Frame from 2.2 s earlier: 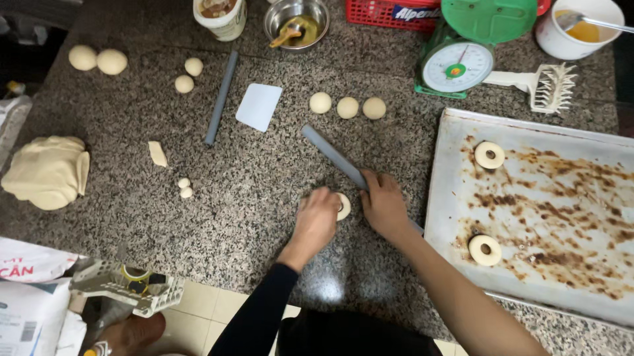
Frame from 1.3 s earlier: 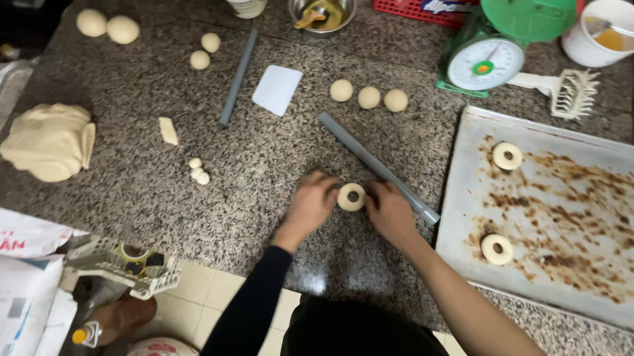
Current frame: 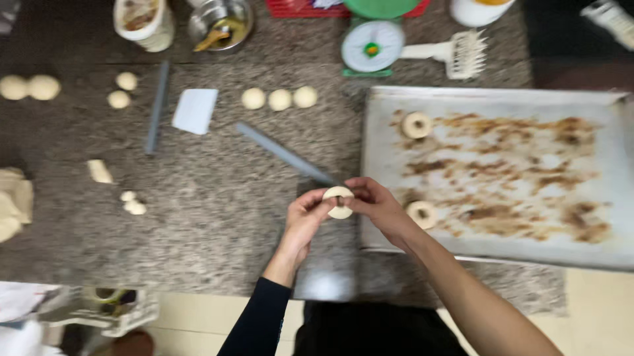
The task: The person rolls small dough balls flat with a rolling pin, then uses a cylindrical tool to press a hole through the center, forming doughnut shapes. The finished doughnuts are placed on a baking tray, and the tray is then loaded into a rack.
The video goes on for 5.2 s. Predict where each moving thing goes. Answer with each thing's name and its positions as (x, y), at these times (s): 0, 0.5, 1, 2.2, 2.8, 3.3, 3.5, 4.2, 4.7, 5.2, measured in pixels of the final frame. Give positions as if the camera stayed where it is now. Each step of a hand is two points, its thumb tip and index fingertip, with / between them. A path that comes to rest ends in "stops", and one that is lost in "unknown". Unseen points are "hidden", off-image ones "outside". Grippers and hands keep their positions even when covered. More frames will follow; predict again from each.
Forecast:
grey pipe rolling pin: (295, 162) (295, 162) (295, 162) (295, 162) (295, 162) (295, 162) (295, 162) (297, 167) (296, 169) (292, 146)
dough ring: (339, 203) (437, 190) (446, 183) (462, 177) stops
round doughnut dough portion: (119, 100) (119, 100) (119, 100) (119, 100) (140, 100) (141, 125) (156, 152) (214, 203) (227, 197) (273, 198)
left hand: (333, 200)/(337, 192) (439, 182)/(428, 172) (444, 181)/(442, 164) (155, 143)/(137, 125) (151, 104)/(133, 86) (122, 116)/(136, 109) (130, 136)/(151, 136) (189, 185)/(208, 186) (202, 177)/(224, 183) (279, 203)/(277, 182)
right hand: (349, 201)/(346, 185) (456, 188)/(450, 178) (476, 188)/(470, 170) (232, 130)/(232, 112) (198, 124)/(200, 110) (240, 138)/(240, 121) (254, 151)/(253, 132) (303, 181)/(304, 157) (304, 184)/(305, 161) (301, 165)/(306, 149)

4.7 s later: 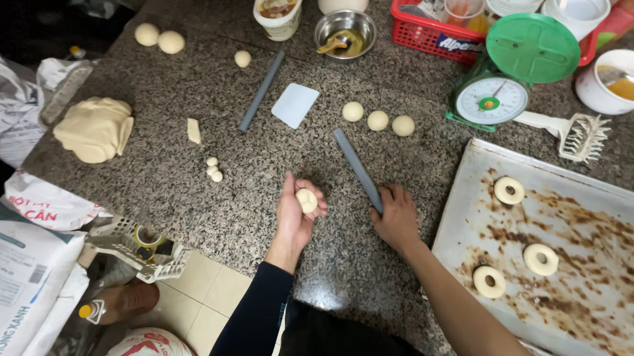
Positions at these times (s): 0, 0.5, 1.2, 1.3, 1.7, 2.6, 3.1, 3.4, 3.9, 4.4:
grey pipe rolling pin: (372, 195) (382, 175) (393, 164) (393, 166) (383, 175) (352, 217) (380, 188) (379, 191) (357, 221) (355, 209)
round doughnut dough portion: (306, 201) (343, 215) hidden hidden hidden (351, 225) (351, 225) (353, 231) (355, 222) (355, 222)
left hand: (291, 175)/(311, 188) (348, 222)/(353, 202) (375, 194)/(359, 176) (373, 193)/(359, 176) (368, 195)/(357, 176) (341, 202)/(336, 184) (345, 219)/(353, 199) (352, 234)/(354, 226) (340, 227)/(338, 209) (346, 187)/(338, 164)
right hand: (373, 211)/(382, 190) (382, 194)/(391, 180) (394, 190)/(408, 174) (393, 192)/(409, 178) (387, 187)/(395, 183) (365, 205)/(377, 185) (388, 207)/(396, 191) (388, 209)/(395, 191) (369, 233)/(375, 218) (373, 191)/(388, 172)

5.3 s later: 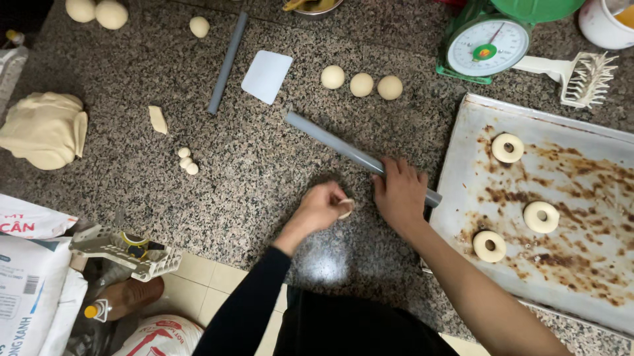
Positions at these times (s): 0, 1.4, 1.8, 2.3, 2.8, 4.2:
grey pipe rolling pin: (363, 159) (336, 206) (332, 220) (338, 218) (339, 210) (315, 204)
left hand: (346, 204)/(343, 200) (324, 192)/(313, 165) (323, 218)/(318, 191) (322, 223)/(317, 195) (326, 214)/(318, 188) (334, 181)/(319, 216)
right hand: (376, 177)/(384, 161) (351, 185)/(355, 162) (351, 208)/(357, 187) (355, 206)/(358, 185) (353, 208)/(360, 181) (291, 200)/(312, 205)

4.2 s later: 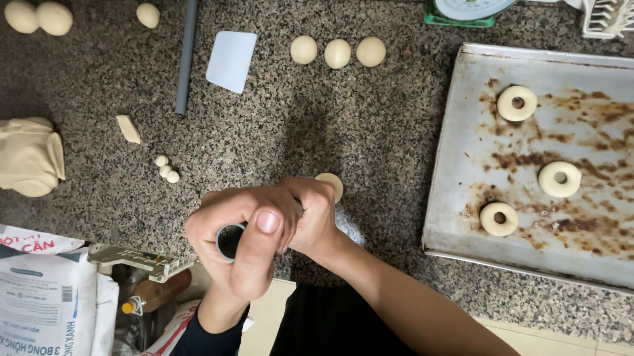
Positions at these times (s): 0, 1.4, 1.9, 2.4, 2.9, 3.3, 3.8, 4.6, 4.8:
grey pipe rolling pin: (282, 213) (310, 196) (306, 202) (410, 118) (354, 147) (350, 159) (353, 145) stops
tiny dough cut-out: hidden hidden hidden (320, 195) (225, 184) (158, 177) (154, 163) stops
left hand: (272, 209)/(271, 242) (312, 208)/(315, 233) (306, 174)/(311, 195) (302, 177)/(298, 170) (321, 181)/(323, 174) (173, 177)/(170, 174) (228, 167)/(229, 159) (323, 189)/(322, 177) (326, 195)/(327, 186)
right hand: (262, 206)/(289, 206) (281, 189)/(303, 208) (292, 189)/(295, 182) (348, 134)/(352, 141) (359, 163)/(360, 132) (335, 169)/(340, 145) (338, 178)/(344, 161) (335, 195)/(340, 184) (334, 203)/(336, 192)

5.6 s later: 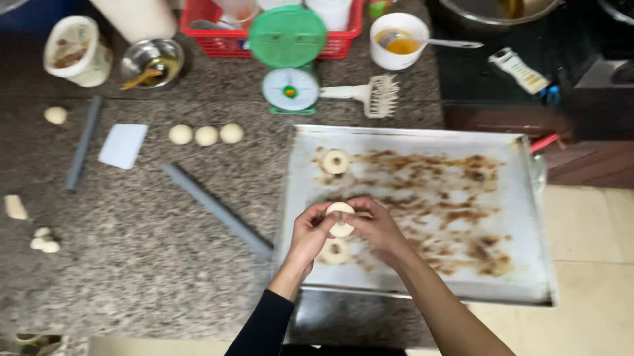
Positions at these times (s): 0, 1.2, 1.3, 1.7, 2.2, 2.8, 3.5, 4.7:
round doughnut dough portion: (341, 220) (411, 168) (411, 171) (417, 160) stops
round doughnut dough portion: (55, 116) (55, 116) (55, 116) (55, 116) (55, 116) (84, 126) (87, 139) (149, 213)
left hand: (336, 214)/(336, 205) (411, 194)/(410, 169) (410, 200)/(409, 176) (334, 200)/(328, 180) (92, 191)/(80, 178) (92, 134)/(85, 116) (82, 136)/(77, 125) (130, 196)/(151, 196)
right hand: (348, 216)/(348, 206) (434, 191)/(427, 171) (432, 196)/(425, 174) (370, 176)/(372, 153) (142, 167)/(146, 145) (121, 151)/(129, 138) (181, 147)/(182, 142) (225, 206)/(227, 183)

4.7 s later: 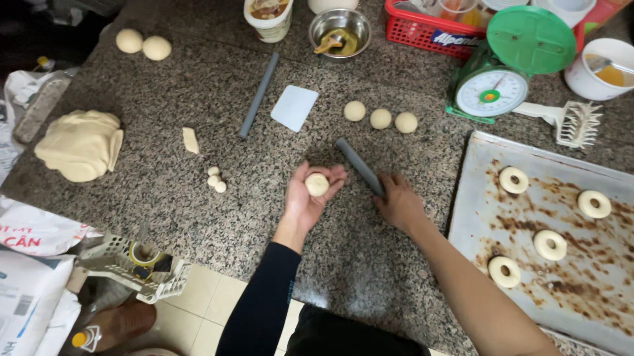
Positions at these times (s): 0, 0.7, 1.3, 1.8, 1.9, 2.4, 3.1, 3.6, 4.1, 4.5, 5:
grey pipe rolling pin: (384, 196) (386, 192) (404, 184) (411, 173) (409, 168) (371, 192) (357, 212) (384, 188) (383, 188) (362, 221) (357, 216)
round doughnut dough portion: (317, 184) (318, 194) (352, 220) (353, 226) (354, 226) (353, 221) (353, 221) (353, 221) (360, 221) (357, 216) (357, 216)
left hand: (306, 163)/(329, 169) (309, 168)/(323, 181) (371, 217)/(359, 191) (382, 184)/(369, 164) (382, 183)/(369, 164) (357, 197)/(350, 178) (342, 196)/(336, 175) (350, 221)/(349, 202) (349, 219)/(350, 216) (345, 225)/(341, 204) (347, 208)/(343, 188)
right hand: (376, 197)/(382, 173) (379, 200)/(386, 176) (393, 186)/(406, 170) (403, 185)/(416, 175) (402, 184)/(415, 174) (377, 208)/(385, 194) (367, 201)/(377, 182) (391, 210)/(399, 194) (388, 205)/(397, 192) (373, 227)/(378, 208) (371, 210)/(383, 189)

